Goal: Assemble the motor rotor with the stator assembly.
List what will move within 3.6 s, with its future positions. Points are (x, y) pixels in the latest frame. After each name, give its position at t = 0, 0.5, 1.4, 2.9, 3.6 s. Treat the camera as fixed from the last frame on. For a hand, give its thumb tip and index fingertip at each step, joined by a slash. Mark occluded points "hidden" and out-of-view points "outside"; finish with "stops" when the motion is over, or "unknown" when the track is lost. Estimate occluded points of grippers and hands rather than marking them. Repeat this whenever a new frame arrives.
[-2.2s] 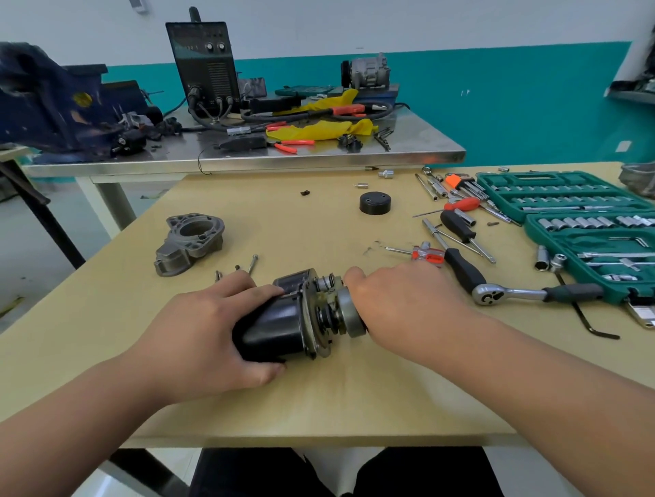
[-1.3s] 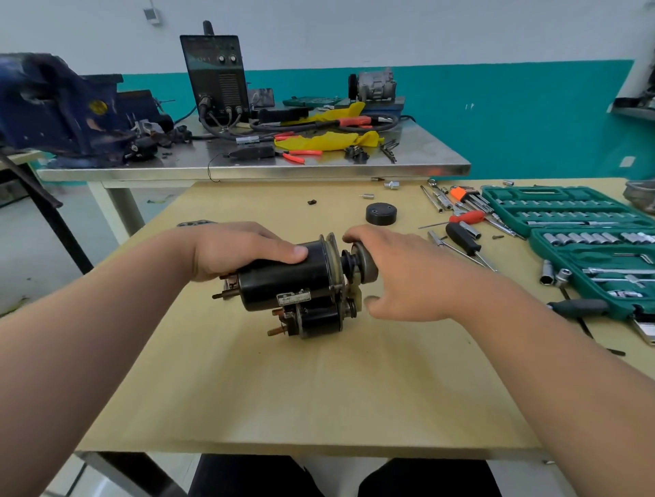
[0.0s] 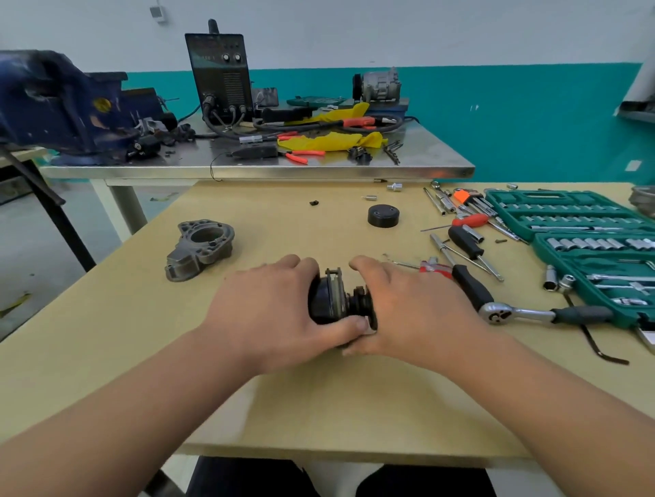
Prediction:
black starter motor body with rotor shaft: (327, 304) (329, 334) (320, 324) (311, 336) (355, 287)
left hand: (366, 326)/(313, 297) (362, 365)/(322, 310) (342, 330)/(303, 300) (306, 352)/(287, 274) (366, 313)/(380, 201)
right hand: (334, 349)/(349, 258) (371, 372)/(382, 330) (354, 349)/(392, 358) (324, 345)/(295, 275) (341, 234)/(336, 220)

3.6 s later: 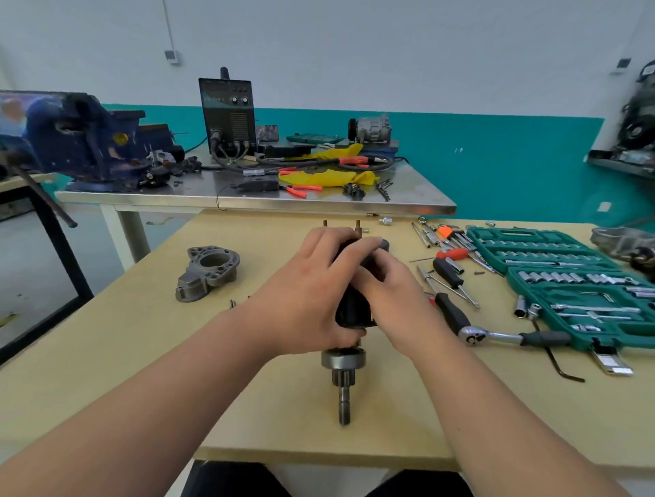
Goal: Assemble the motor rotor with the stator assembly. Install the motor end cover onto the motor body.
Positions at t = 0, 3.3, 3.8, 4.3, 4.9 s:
black starter motor body with rotor shaft: (351, 307) (316, 289) (309, 297) (300, 300) (296, 305)
gray cast metal end cover: (208, 272) (253, 151) (302, 242) (287, 244) (290, 250)
left hand: (360, 331)/(373, 238) (288, 255)/(313, 264) (281, 243)/(308, 252) (270, 248)/(287, 250) (270, 261)/(279, 262)
right hand: (341, 263)/(336, 252) (252, 204)/(260, 158) (343, 252)/(317, 218) (300, 254)/(308, 212) (313, 257)/(315, 221)

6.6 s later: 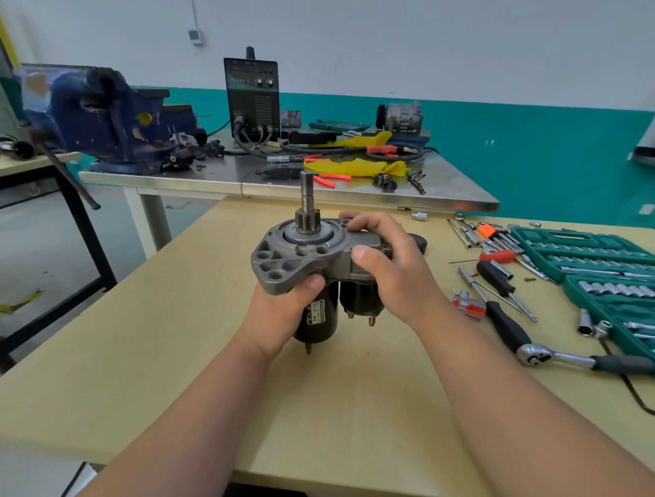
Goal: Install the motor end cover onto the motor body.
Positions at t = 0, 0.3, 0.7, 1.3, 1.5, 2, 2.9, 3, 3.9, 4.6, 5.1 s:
black starter motor body with rotor shaft: (325, 307) (315, 304) (313, 302) (251, 293) (252, 291) (251, 292) (264, 300) (263, 301) (268, 301) (402, 304) (393, 307)
gray cast metal end cover: (315, 251) (292, 250) (290, 247) (220, 242) (225, 243) (227, 243) (237, 248) (236, 249) (238, 252) (390, 248) (393, 251)
long metal screw: hidden hidden hidden (294, 299) (292, 300) (319, 287) (222, 236) (228, 239) hidden (437, 246) (428, 251)
left hand: (322, 279)/(320, 244) (297, 268)/(302, 240) (296, 268)/(296, 242) (229, 260)/(217, 239) (230, 261)/(221, 242) (242, 256)/(225, 231) (260, 260)/(258, 229) (256, 259)/(263, 231) (261, 265)/(264, 240) (417, 271)/(399, 241) (384, 273)/(384, 249)
right hand: (350, 252)/(343, 228) (335, 232)/(323, 220) (384, 225)/(351, 221) (357, 272)/(350, 271) (292, 287)/(297, 290) (317, 268)/(315, 274) (249, 217)/(242, 221) (250, 228)/(244, 235) (249, 225)/(265, 240) (416, 228)/(425, 243) (610, 345)/(618, 356)

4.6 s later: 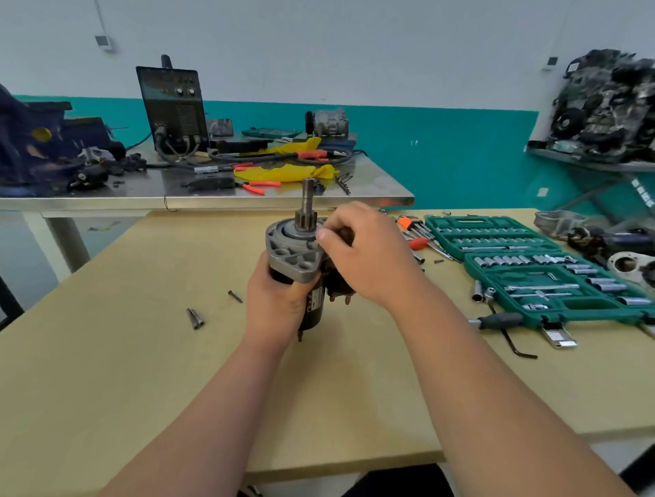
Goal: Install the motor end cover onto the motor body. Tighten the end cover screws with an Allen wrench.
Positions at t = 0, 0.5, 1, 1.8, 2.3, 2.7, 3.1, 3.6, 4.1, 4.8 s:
black starter motor body with rotor shaft: (312, 297) (311, 302) (319, 314) (314, 313) stops
gray cast metal end cover: (297, 248) (305, 250) (310, 260) (304, 263) (300, 264) (302, 262) (300, 263) (299, 264) (298, 265) (305, 266)
long metal screw: (316, 241) (321, 247) (324, 258) (309, 256) (302, 259) (306, 262) (303, 262) (302, 259) (299, 262) (310, 266)
black Allen wrench: (511, 342) hidden hidden (324, 190) (311, 198) (311, 198) (302, 199) (298, 195) (304, 197) (319, 202)
left hand: (321, 266)/(306, 240) (300, 272)/(297, 249) (306, 282)/(301, 262) (308, 282)/(298, 254) (305, 283)/(298, 254) (308, 280)/(298, 252) (305, 282)/(295, 253) (306, 282)/(294, 251) (304, 280)/(294, 254) (312, 285)/(303, 259)
right hand: (317, 228)/(325, 240) (491, 308)/(499, 316) (491, 340)/(497, 346) (326, 165)/(307, 164) (313, 176)/(292, 181) (293, 175)/(316, 191) (282, 193)/(308, 208) (285, 207)/(297, 215) (295, 212)/(294, 217) (294, 208)/(297, 208)

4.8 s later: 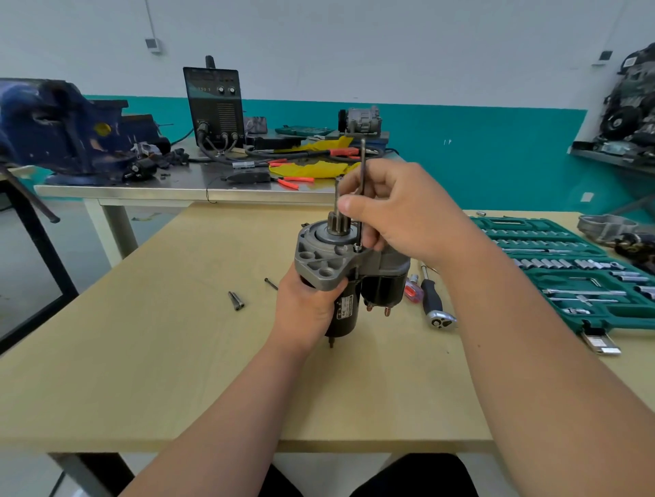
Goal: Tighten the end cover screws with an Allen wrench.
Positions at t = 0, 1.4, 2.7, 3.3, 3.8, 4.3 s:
black starter motor body with rotor shaft: (348, 302) (346, 301) (348, 304) (340, 304) (247, 314) (184, 315)
gray cast metal end cover: (343, 254) (339, 254) (342, 257) (329, 256) (239, 262) (158, 267)
long metal screw: (358, 248) (351, 248) (358, 250) (343, 248) (247, 259) (166, 261)
black Allen wrench: (361, 193) (357, 195) (361, 193) (351, 194) (323, 251) hidden
left hand: (350, 272)/(340, 248) (346, 268)/(332, 243) (351, 274)/(342, 247) (339, 269)/(329, 243) (236, 283)/(238, 250) (167, 286)/(154, 257)
right hand: (338, 198)/(340, 198) (340, 199)/(359, 209) (339, 199)/(340, 210) (326, 205)/(343, 221) (316, 271)/(314, 280) (252, 300)/(252, 301)

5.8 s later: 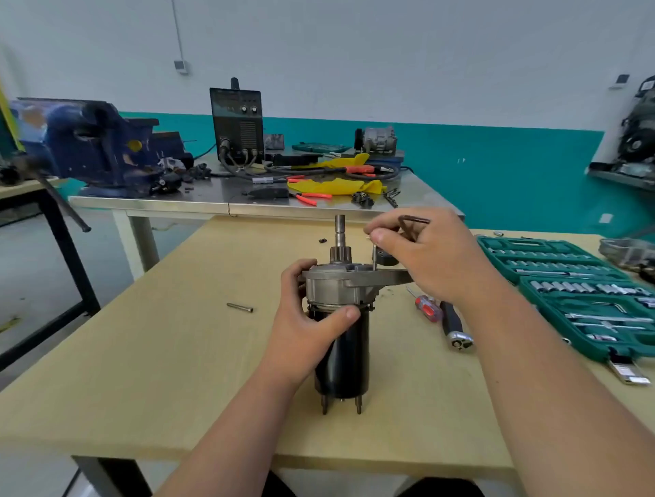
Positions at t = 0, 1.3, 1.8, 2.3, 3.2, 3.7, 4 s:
long metal screw: (375, 256) (349, 266) (349, 268) (350, 267) (346, 269) stops
black Allen wrench: (408, 225) (359, 254) (359, 261) (358, 263) (353, 279) (365, 281) (364, 273)
left hand: (358, 310)/(320, 260) (363, 321)/(318, 258) (359, 321)/(318, 260) (357, 320)/(319, 263) (353, 317)/(324, 253) (352, 320)/(331, 264) (347, 318)/(327, 263)
right hand: (369, 229)/(359, 231) (344, 256)/(352, 277) (348, 264)/(336, 272) (348, 263)/(341, 270) (345, 272)/(335, 269) (347, 285)/(334, 268) (342, 268)/(332, 271)

